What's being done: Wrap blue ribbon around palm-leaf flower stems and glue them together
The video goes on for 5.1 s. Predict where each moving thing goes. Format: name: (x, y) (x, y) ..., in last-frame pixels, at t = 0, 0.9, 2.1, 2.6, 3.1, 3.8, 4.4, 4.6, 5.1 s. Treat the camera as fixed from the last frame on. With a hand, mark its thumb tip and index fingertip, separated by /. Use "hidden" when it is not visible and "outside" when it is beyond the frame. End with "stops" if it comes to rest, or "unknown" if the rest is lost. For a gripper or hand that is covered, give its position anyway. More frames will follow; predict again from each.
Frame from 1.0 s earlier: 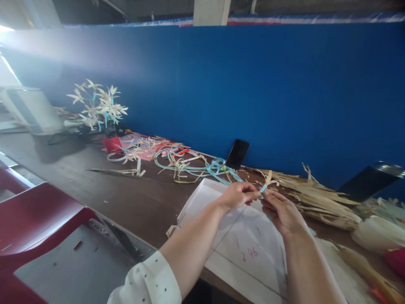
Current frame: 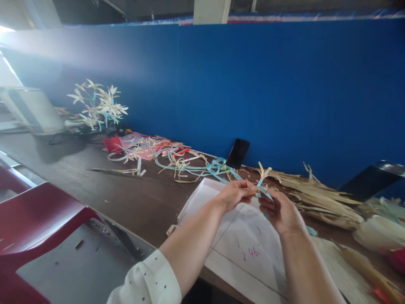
palm-leaf flower with blue ribbon on its stem: (260, 183) (262, 186) (258, 184) (258, 184) (263, 185) (270, 183) (270, 173) (260, 174) (259, 177)
left hand: (260, 190)/(254, 192) (262, 192)/(257, 195) (255, 189)/(253, 192) (258, 188)/(253, 190) (265, 191)/(257, 191) (275, 190)/(263, 191) (272, 181)/(263, 180) (264, 182)/(255, 183) (267, 182)/(254, 184)
right hand: (265, 189)/(268, 194) (263, 191)/(269, 197) (259, 189)/(259, 187) (261, 188)/(261, 186) (265, 190)/(266, 187) (272, 189)/(269, 183) (270, 178)/(266, 174) (261, 179)/(258, 176) (262, 182)/(258, 177)

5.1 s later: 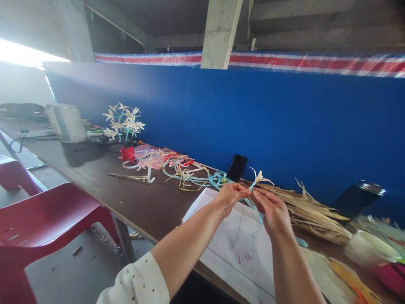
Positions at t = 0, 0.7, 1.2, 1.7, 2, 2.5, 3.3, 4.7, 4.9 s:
palm-leaf flower with blue ribbon on its stem: (252, 187) (255, 186) (256, 195) (254, 194) stops
left hand: (257, 190)/(248, 193) (253, 191)/(249, 194) (252, 200)/(252, 201) (254, 198)/(251, 203) (254, 198)/(249, 201) (250, 197)/(248, 199) (256, 201)/(252, 202) (252, 198)/(250, 200) (251, 197)/(249, 199)
right hand: (254, 192)/(252, 188) (253, 189)/(254, 192) (255, 196)/(255, 197) stops

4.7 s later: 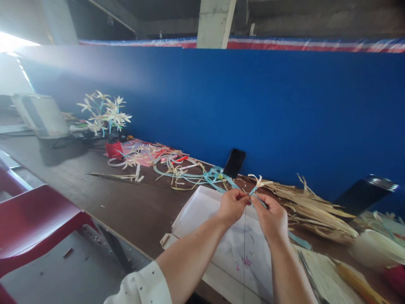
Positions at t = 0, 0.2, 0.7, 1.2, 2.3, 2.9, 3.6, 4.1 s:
left hand: (251, 197)/(249, 200) (250, 197)/(248, 199) (249, 198)/(252, 201) (257, 201)/(257, 204) (252, 198)/(247, 199) (256, 200)/(253, 202) (254, 195)/(251, 198) (252, 197)/(249, 199)

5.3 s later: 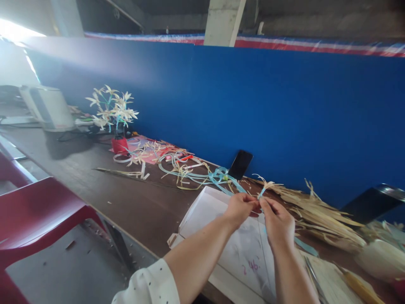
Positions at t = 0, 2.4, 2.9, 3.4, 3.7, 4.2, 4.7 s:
palm-leaf flower with blue ribbon on its stem: (261, 193) (246, 199) stops
left hand: (260, 201)/(256, 202) (250, 197)/(249, 200) (249, 198)/(246, 201) (249, 201)/(243, 203) stops

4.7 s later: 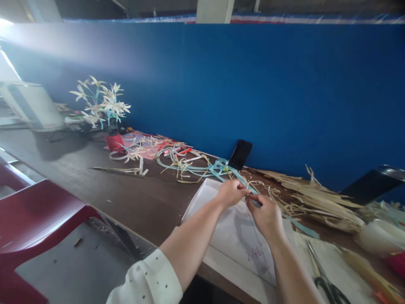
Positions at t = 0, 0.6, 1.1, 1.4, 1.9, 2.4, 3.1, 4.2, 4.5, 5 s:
palm-leaf flower with blue ribbon on its stem: (247, 191) (248, 188) (250, 187) (255, 187) (251, 185) (249, 185) (249, 184) (250, 185) (249, 186) (247, 183)
left hand: (251, 190)/(244, 192) (251, 190)/(244, 192) (253, 186)/(247, 191) (254, 184)/(253, 189) (255, 192)/(250, 191) (256, 190)/(249, 191) (255, 188)/(249, 190) (256, 189)/(249, 190) (254, 189)/(246, 189) (254, 185)/(244, 189)
right hand: (248, 198)/(247, 198) (246, 197)/(246, 196) (250, 195)/(249, 196) (254, 194)/(253, 195) (252, 193)/(248, 197) (251, 195)/(250, 196) (249, 196)/(248, 198) (250, 193)/(251, 196) (248, 193)/(249, 197) (247, 190)/(246, 193)

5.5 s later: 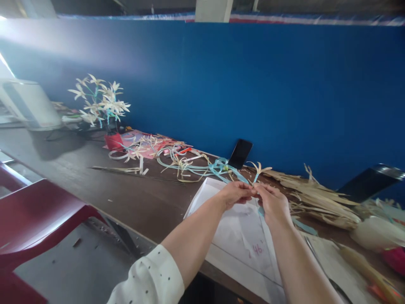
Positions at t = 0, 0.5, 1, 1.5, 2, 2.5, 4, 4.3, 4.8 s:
palm-leaf flower with blue ribbon on its stem: (256, 179) (257, 180) (258, 183) (251, 184) stops
left hand: (259, 191)/(254, 191) (253, 191)/(254, 195) (251, 183)/(251, 188) (255, 187)/(251, 189) (254, 187)/(249, 189) (252, 188)/(247, 188) (252, 188)/(248, 189) (251, 190)/(248, 190) (253, 185)/(250, 188)
right hand: (254, 183)/(254, 184) (256, 186)/(256, 186) (257, 188)/(256, 189) (251, 191)/(250, 193) stops

